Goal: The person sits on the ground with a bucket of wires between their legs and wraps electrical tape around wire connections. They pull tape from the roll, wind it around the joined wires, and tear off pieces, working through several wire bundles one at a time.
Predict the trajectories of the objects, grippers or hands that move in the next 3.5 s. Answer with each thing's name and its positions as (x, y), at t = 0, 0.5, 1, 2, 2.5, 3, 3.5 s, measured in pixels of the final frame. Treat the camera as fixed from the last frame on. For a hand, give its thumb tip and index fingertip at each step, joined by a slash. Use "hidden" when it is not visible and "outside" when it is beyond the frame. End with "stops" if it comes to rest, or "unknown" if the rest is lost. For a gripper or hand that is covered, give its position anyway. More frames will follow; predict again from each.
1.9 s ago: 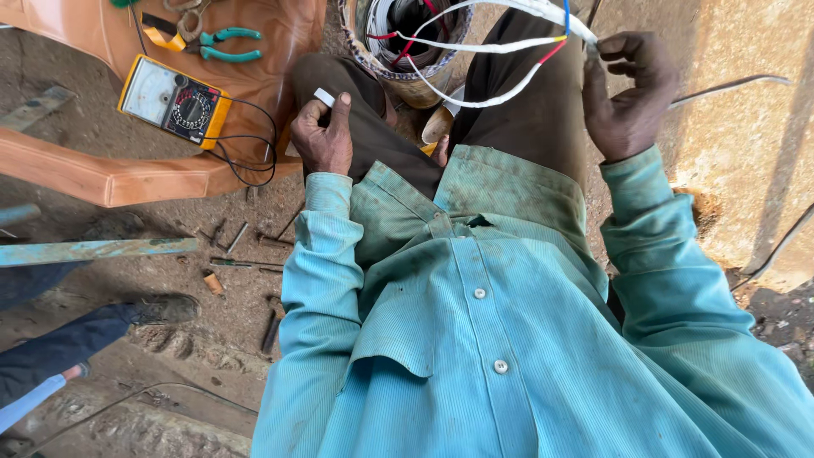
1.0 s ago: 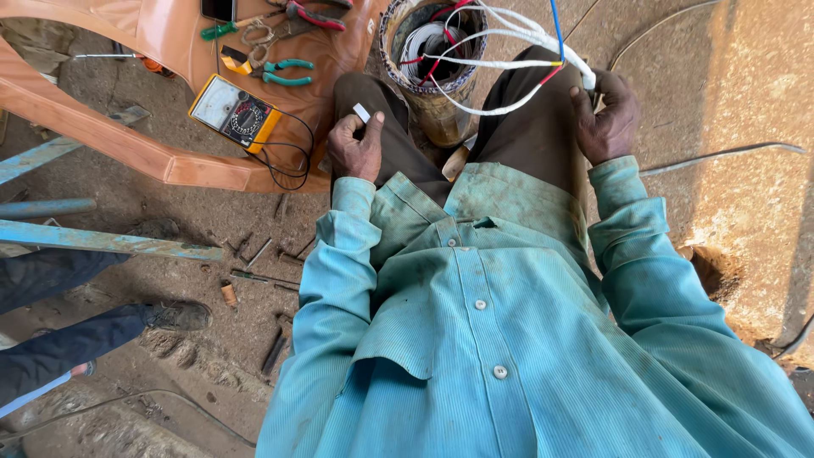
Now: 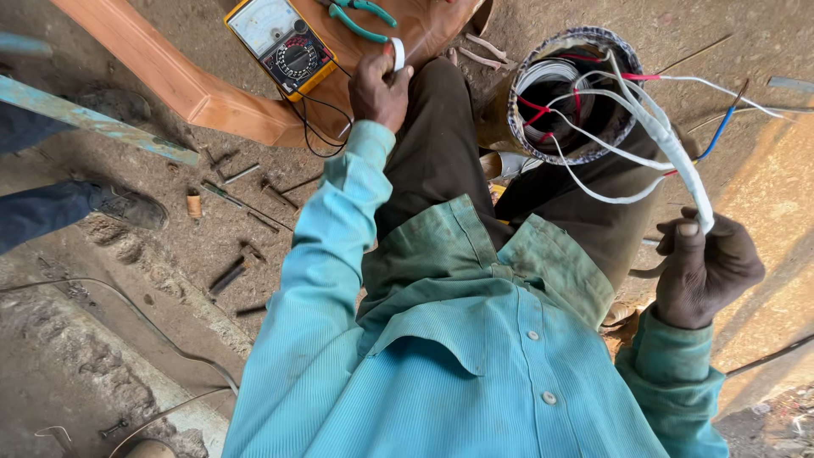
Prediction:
white electrical tape roll: (397, 53) outside stops
white taped wire bundle with colored leads: (661, 137) (625, 167) (534, 197) (532, 206) (519, 197) (597, 185) (611, 178)
left hand: (412, 63)/(393, 68) (438, 23)/outside (528, 108)/(530, 89) (550, 159)/(552, 100) (529, 153)/(528, 100) (569, 136)/(582, 98) (555, 112)/(565, 105)
right hand: (688, 223)/(681, 225) (639, 247)/(635, 236) (548, 261)/(560, 240) (570, 254)/(569, 233) (664, 155)/(660, 139) (668, 234)/(641, 239) (648, 227)/(631, 211)

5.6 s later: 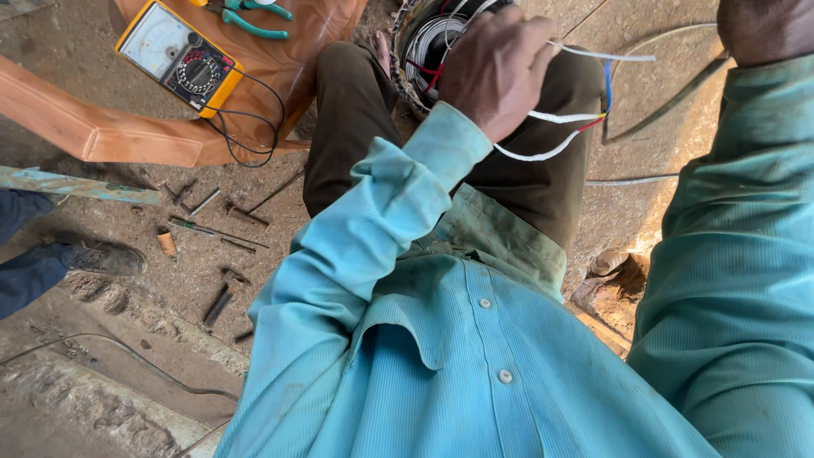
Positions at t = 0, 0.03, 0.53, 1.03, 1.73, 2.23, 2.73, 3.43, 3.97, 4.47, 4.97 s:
white taped wire bundle with colored leads: (560, 114) (559, 112) (549, 95) (544, 118) (532, 143) (494, 196) (465, 183) (485, 164) (473, 160) (468, 148) (460, 130)
left hand: (557, 43)/(546, 34) (552, 42)/(541, 33) (483, 40)/(469, 45) unknown

